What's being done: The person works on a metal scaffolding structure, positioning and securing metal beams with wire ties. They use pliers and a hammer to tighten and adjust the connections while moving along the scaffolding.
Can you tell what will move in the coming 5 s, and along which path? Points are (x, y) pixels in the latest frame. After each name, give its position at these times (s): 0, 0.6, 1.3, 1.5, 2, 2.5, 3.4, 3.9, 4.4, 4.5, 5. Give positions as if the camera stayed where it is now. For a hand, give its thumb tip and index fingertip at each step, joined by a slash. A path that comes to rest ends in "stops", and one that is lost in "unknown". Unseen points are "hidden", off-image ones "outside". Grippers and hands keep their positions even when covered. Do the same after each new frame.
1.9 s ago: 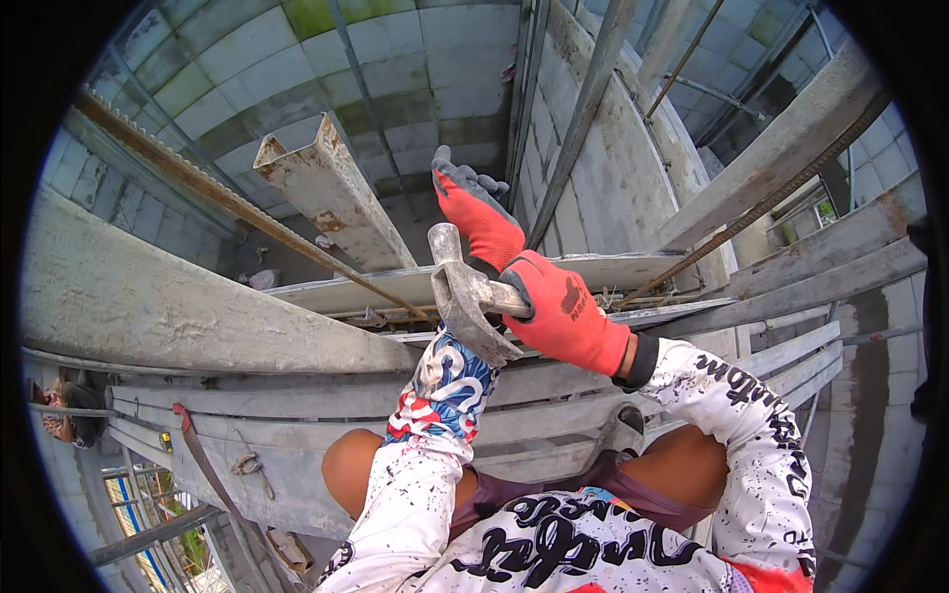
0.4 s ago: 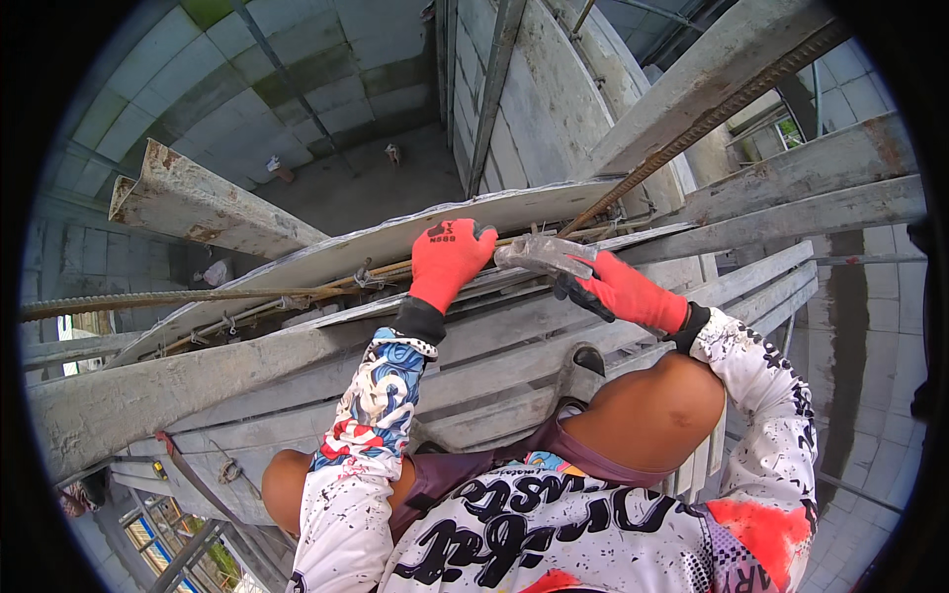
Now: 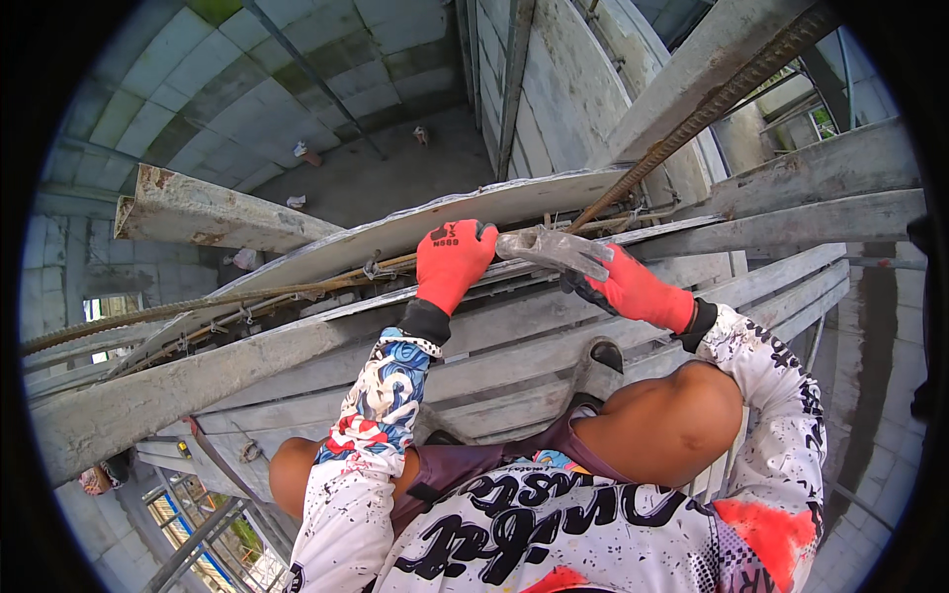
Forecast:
claw hammer: (552, 249) (537, 265) (694, 285) (700, 278) hidden hidden hidden hidden hidden hidden hidden
thin tie wire: hidden hidden hidden hidden (354, 430) (361, 421) (279, 522) (506, 99) (456, 143) (461, 156) (487, 197)
small metal nail: hidden hidden hidden (283, 496) (316, 470) (333, 456) hidden hidden hidden hidden hidden
left hand: (491, 231)/(475, 247) (485, 230)/(465, 243) (477, 277)/(433, 291) (299, 438)/(304, 443) (325, 453)/(313, 453) (362, 436)/(350, 436) (354, 469)/(297, 453) (485, 112)/(444, 110) (449, 159)/(456, 171) (459, 188)/(467, 197) (463, 216)/(459, 217)
right hand: (574, 283)/(562, 267) (576, 293)/(565, 281) (695, 303)/(704, 293) (694, 285)/(703, 275) (644, 287)/(647, 278) (634, 312)/(636, 311) (437, 380)/(408, 332) (518, 63)/(514, 82) (465, 118)/(469, 119) (481, 127)/(485, 131) (520, 186)/(524, 186)

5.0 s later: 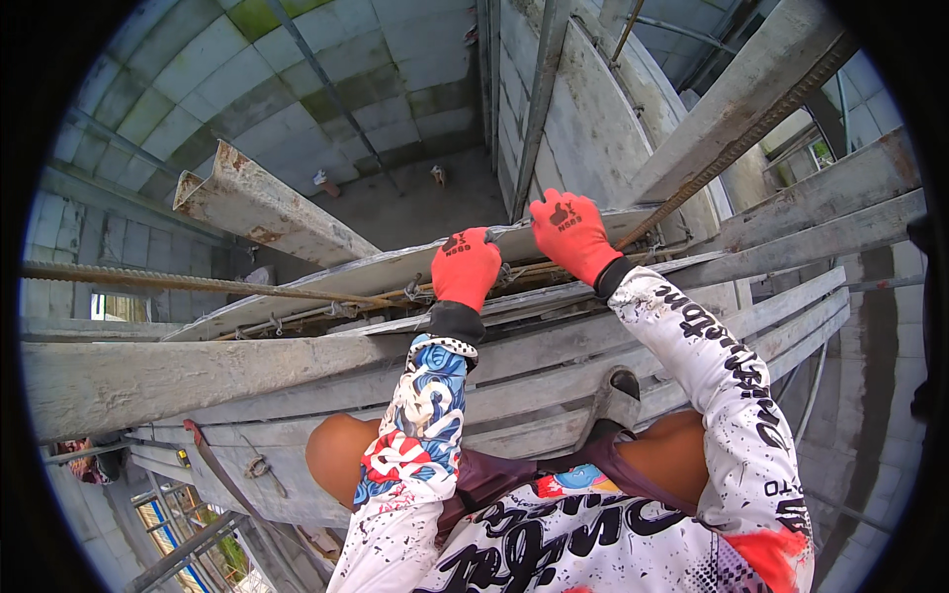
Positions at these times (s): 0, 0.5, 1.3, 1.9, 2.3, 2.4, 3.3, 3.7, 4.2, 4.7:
left hand: (490, 242)/(486, 243) (495, 231)/(492, 239) (503, 241)/(511, 242) (500, 240)/(502, 243) (501, 239)/(497, 239) stops
right hand: (542, 218)/(545, 218) (535, 222)/(547, 218) (540, 235)/(547, 224) (540, 206)/(532, 200) (546, 218)/(536, 212) (547, 222)/(538, 215) (544, 228)/(525, 214) (548, 227)/(528, 214) (547, 234)/(524, 216) (536, 237)/(525, 219)

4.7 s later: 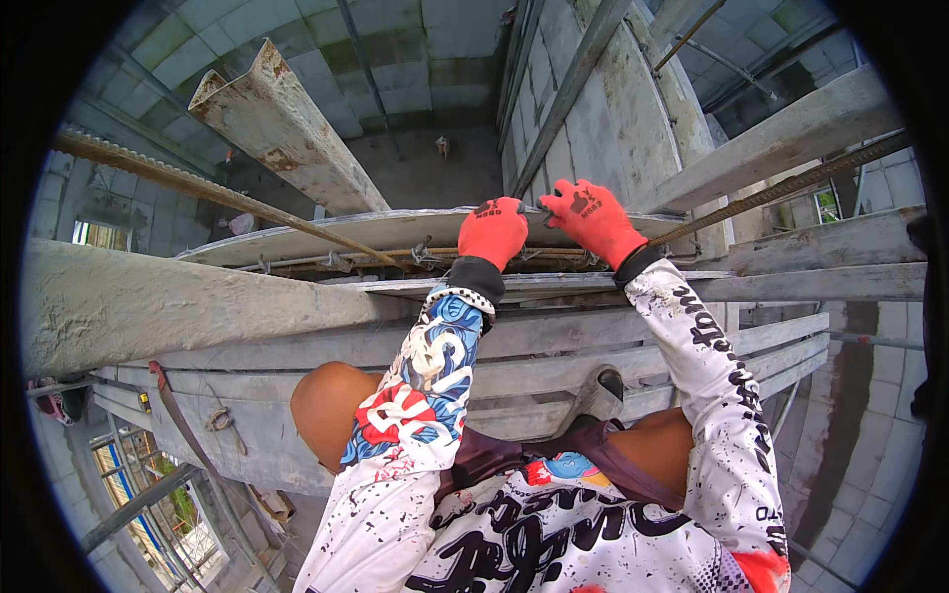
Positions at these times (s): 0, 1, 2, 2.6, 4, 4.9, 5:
thin tie wire: (531, 209) (534, 217) (531, 213) (466, 266) (505, 301) hidden hidden
left hand: (520, 216)/(513, 214) (532, 231)/(527, 235) (523, 214)/(515, 201) (526, 208)/(526, 201) (543, 204)/(517, 194) (499, 187)/(482, 183) (500, 189)/(485, 186)
right hand: (555, 221)/(547, 201) (543, 210)/(546, 203) (540, 212)/(547, 207) (492, 245)/(516, 250) (523, 256)/(519, 256) (484, 244)/(485, 243) (482, 248)/(483, 248)

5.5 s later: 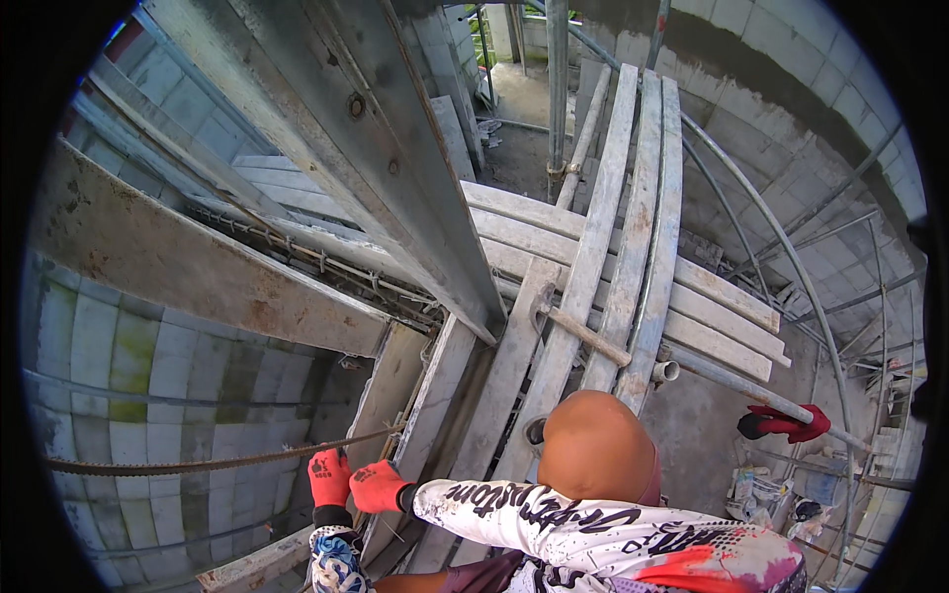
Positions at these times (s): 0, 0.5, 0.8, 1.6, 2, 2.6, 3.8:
left hand: (343, 455)/(336, 455) (339, 456)/(333, 457) (338, 457)/(335, 453) (350, 455)/(344, 441) (356, 442)/(350, 432) (358, 442)/(351, 436) (412, 471)/(390, 458)
right hand: (362, 492)/(366, 492) (364, 488)/(366, 486) (365, 490)/(367, 486) (382, 468)/(389, 455) (402, 471)/(408, 460) (409, 471)/(414, 462) (428, 471)/(432, 464)

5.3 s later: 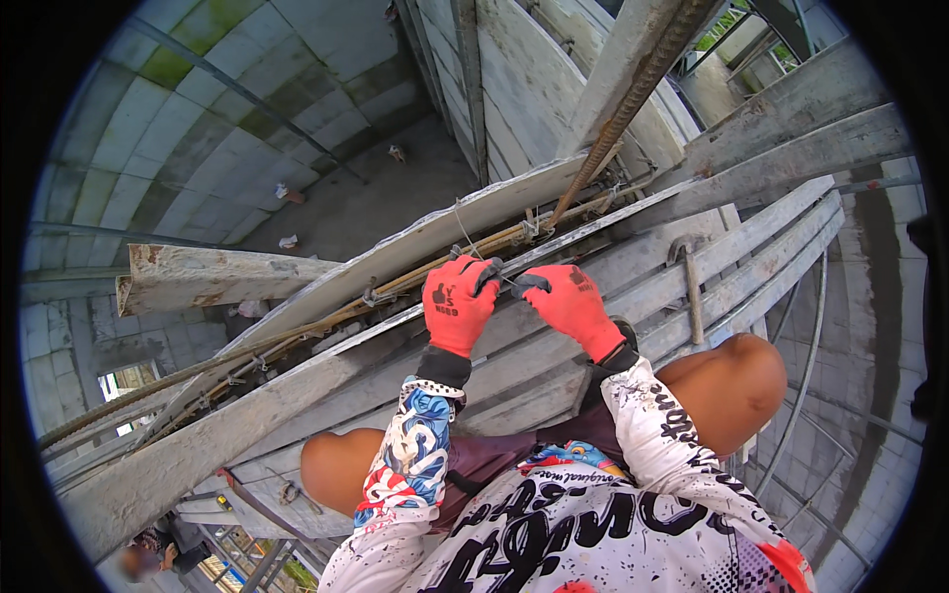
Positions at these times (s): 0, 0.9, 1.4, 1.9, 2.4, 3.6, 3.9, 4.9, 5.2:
thin tie wire: (470, 240) (467, 236) (465, 236) (455, 239) (455, 221) (473, 246) (477, 246) (462, 230) (462, 231)
left hand: (497, 283)/(493, 266) (507, 280)/(493, 269) (510, 278)/(494, 267) (506, 283)/(492, 268) (433, 273)/(424, 272) (471, 311)/(468, 298) (508, 315)/(503, 303) (493, 280)/(493, 272) (499, 283)/(491, 272)
right hand: (526, 290)/(527, 279) (540, 262)/(550, 233) (526, 244)/(519, 247) (477, 239)/(477, 234) (474, 252)/(473, 244) (510, 269)/(507, 262) (513, 270)/(509, 264) (514, 292)/(516, 279) (526, 284)/(531, 255)

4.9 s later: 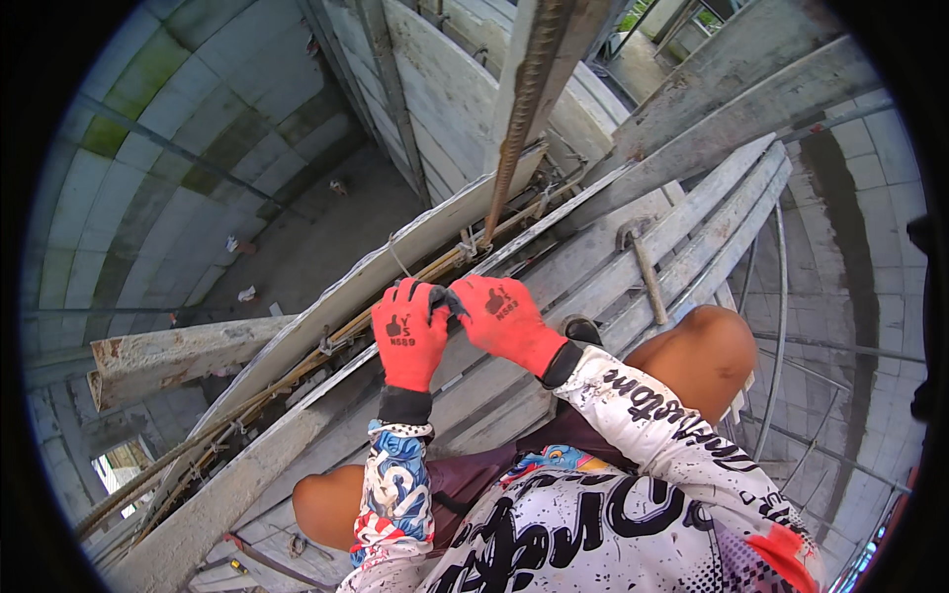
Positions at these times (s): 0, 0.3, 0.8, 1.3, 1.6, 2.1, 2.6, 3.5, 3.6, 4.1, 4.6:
thin tie wire: (402, 262) (402, 263) (407, 261) (399, 253) (402, 252) (412, 262) (418, 269) (419, 244) (422, 241) (438, 225) hidden
left hand: (440, 305)/(438, 298) (447, 306)/(436, 297) (452, 306)/(439, 293) (448, 298)/(433, 290) (331, 314)/(307, 316) (430, 296)/(417, 281) (429, 324)/(418, 293) (435, 309)/(404, 278) (430, 327)/(391, 299) (307, 519)/(293, 516) (319, 532)/(322, 542)
right hand: (462, 312)/(462, 299) (472, 303)/(471, 274) (490, 286)/(481, 294) (421, 263)/(423, 257) (420, 297)/(420, 297) (456, 339)/(444, 332) (465, 309)/(459, 284) (468, 275)/(463, 260) (473, 274)/(466, 256) (480, 241)/(476, 239) (499, 230)/(481, 224)

